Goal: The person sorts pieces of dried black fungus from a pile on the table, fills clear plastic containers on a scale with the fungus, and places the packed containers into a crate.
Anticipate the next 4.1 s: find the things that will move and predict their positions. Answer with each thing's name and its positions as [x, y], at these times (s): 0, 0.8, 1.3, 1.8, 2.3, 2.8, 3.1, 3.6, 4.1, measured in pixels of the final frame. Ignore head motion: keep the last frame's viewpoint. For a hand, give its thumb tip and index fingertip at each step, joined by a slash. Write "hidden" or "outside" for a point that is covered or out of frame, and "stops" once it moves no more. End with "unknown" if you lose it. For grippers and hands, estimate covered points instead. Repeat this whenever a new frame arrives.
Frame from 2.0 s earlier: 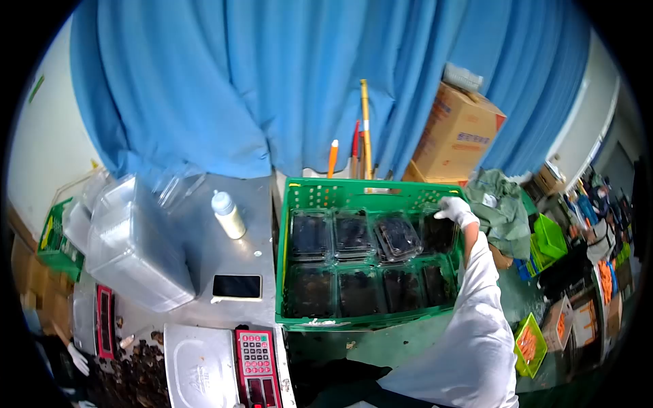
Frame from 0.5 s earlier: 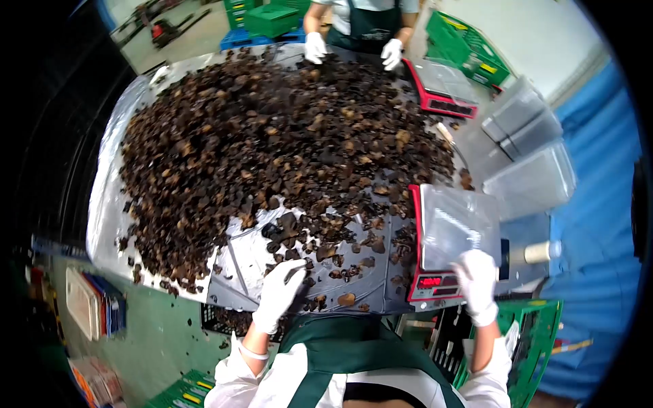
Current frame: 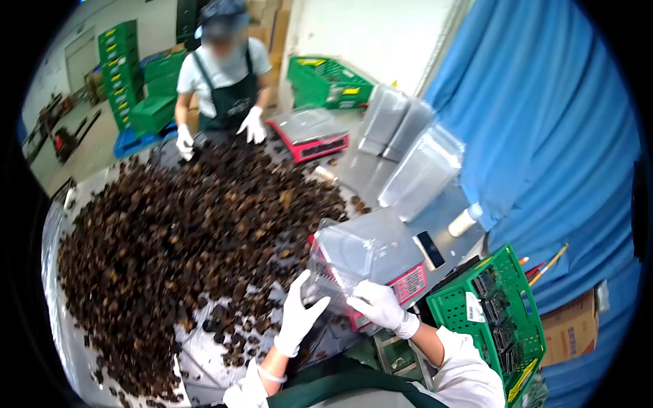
clear plastic clamshell container: [349, 260] [362, 255] stops
small handful of dried black fungus: hidden hidden hidden [220, 335] [237, 329] [341, 284] [375, 261] stops
left hand: [328, 302]/[308, 272] [348, 304]/[335, 286] [215, 342]/[206, 335] [214, 345]/[211, 342] [213, 348]/[213, 346] [217, 340]/[218, 338] [223, 317]/[217, 311] [206, 399]/[201, 396] [225, 353]/[221, 342]
right hand: [349, 305]/[356, 301] [436, 152]/[438, 152] [367, 234]/[357, 222] [232, 332]/[215, 317] [243, 322]/[231, 313] [332, 288]/[326, 280] [377, 259]/[376, 248] [264, 335]/[255, 322] [268, 310]/[260, 314]

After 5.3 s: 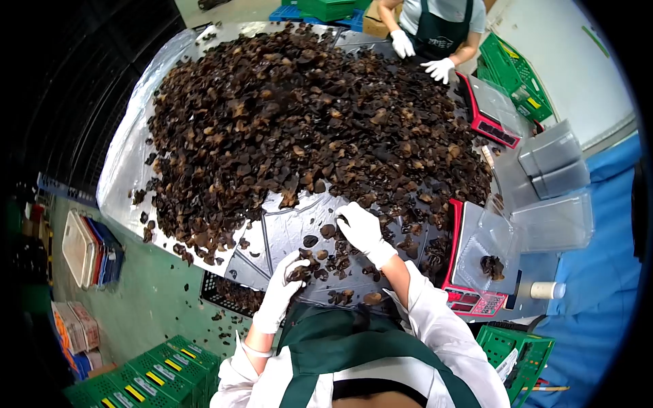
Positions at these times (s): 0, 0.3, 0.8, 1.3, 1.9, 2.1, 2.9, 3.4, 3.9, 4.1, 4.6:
dried black fungus scraps: [300, 273] [283, 280] hidden hidden hidden hidden hidden hidden hidden hidden hidden
handful of dried black fungus: hidden hidden [365, 245] [410, 266] [396, 274] [406, 274] [397, 274] [391, 274] [479, 263] [479, 257] [479, 257]
left hand: [304, 281]/[298, 254] [282, 276]/[285, 266] [297, 253]/[295, 245] [286, 247]/[290, 243] [360, 271]/[362, 263] [349, 273]/[348, 266] [391, 288]/[398, 271] [389, 288]/[401, 278] [273, 256]/[273, 247] [313, 265]/[306, 245] [349, 263]/[348, 254]
right hand: [339, 221]/[338, 213] [326, 233]/[326, 224] [351, 252]/[353, 247] [403, 266]/[399, 261] [400, 272]/[395, 260] [418, 272]/[408, 261] [388, 269]/[379, 258] [413, 262]/[404, 250] [470, 266]/[488, 248] [400, 272]/[410, 251] [388, 235]/[389, 229]

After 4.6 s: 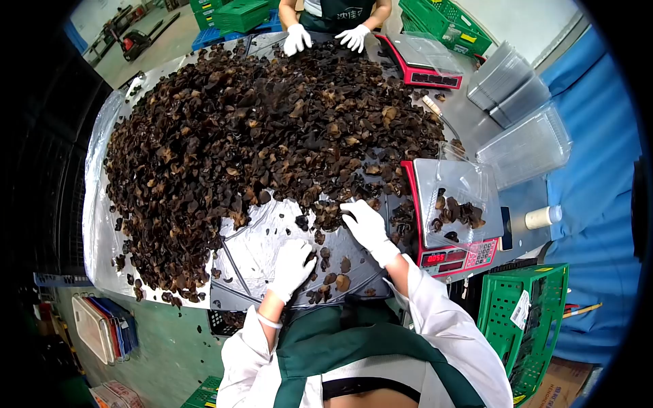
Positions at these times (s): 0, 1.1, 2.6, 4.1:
handful of dried black fungus: hidden hidden [328, 261] [466, 213]
left hand: [314, 260]/[310, 251] [287, 240]/[282, 239] [317, 300]/[312, 290] [251, 277]/[247, 266]
right hand: [343, 220]/[342, 214] [333, 248]/[332, 244] [335, 285]/[326, 276] [463, 214]/[471, 202]

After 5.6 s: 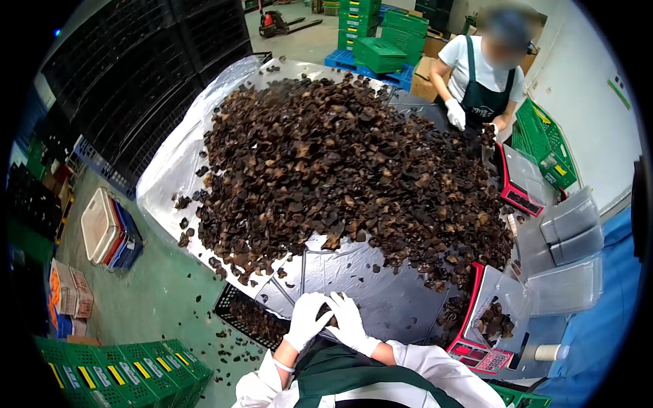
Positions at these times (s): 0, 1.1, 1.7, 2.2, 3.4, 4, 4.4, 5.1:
large scoop of dried black fungus: hidden [323, 133] [317, 134] [327, 140] [393, 177] [417, 207] [406, 256] [379, 301]
left hand: [332, 313]/[327, 300] [284, 121]/[280, 106] [281, 118]/[280, 113] [299, 127]/[305, 121] [387, 161]/[382, 148] [411, 215]/[405, 189] [398, 269]/[405, 251] [346, 342]/[359, 336]
right hand: [326, 326]/[327, 298] [373, 119]/[384, 100] [331, 97]/[336, 90] [344, 113]/[338, 112] [397, 153]/[393, 145] [420, 189]/[418, 173] [412, 258]/[419, 230] [403, 348]/[404, 331]

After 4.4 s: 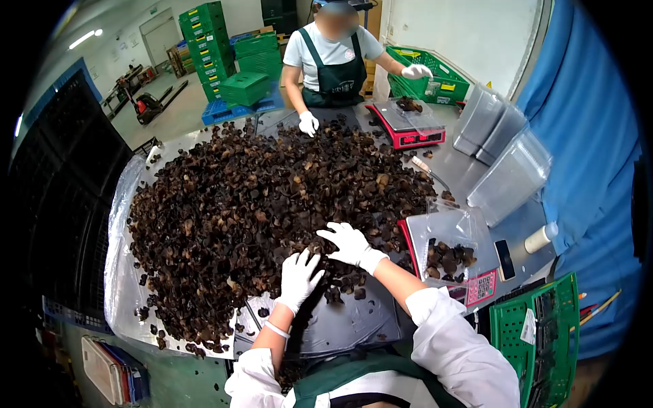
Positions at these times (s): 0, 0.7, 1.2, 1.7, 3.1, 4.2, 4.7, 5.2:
large scoop of dried black fungus: [324, 257] [328, 306] hidden hidden hidden hidden hidden hidden
handful of dried black fungus: hidden hidden hidden [369, 314] [392, 304] [341, 358] [392, 290] [441, 258]
left hand: [322, 273]/[317, 255] [324, 354]/[330, 344] [304, 345]/[301, 342] [311, 337]/[305, 328] [361, 306]/[359, 296] [279, 294]/[285, 286] [306, 314]/[307, 299] [285, 319]/[283, 311]
right hand: [329, 256]/[319, 231] [378, 332]/[366, 319] [356, 311]/[351, 301] [374, 311]/[369, 308] [398, 289]/[383, 288] [321, 349]/[307, 329] [393, 280]/[381, 273] [412, 273]/[413, 259]

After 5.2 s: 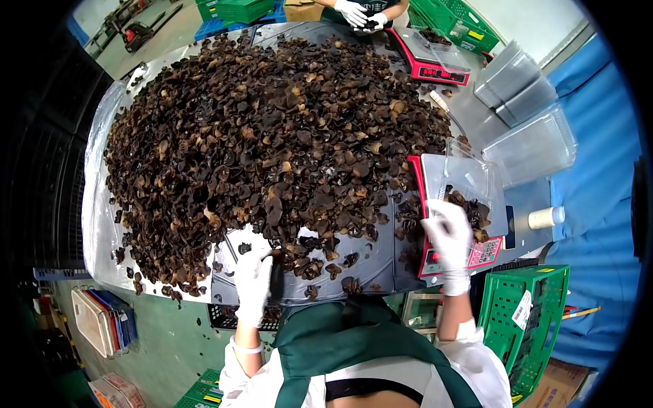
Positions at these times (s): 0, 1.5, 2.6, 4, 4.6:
handful of dried black fungus: hidden [350, 250] [371, 282] [355, 253] [450, 238]
handful of dried black fungus: hidden hidden hidden [297, 265] [394, 222]
left hand: [269, 261]/[267, 251] [296, 274]/[294, 266] [303, 293]/[317, 280] [284, 262]/[293, 255] [378, 212]/[393, 211]
right hand: [427, 224]/[432, 207] [360, 225]/[339, 226] [369, 287]/[369, 275] [361, 235]/[344, 233] [460, 228]/[449, 212]

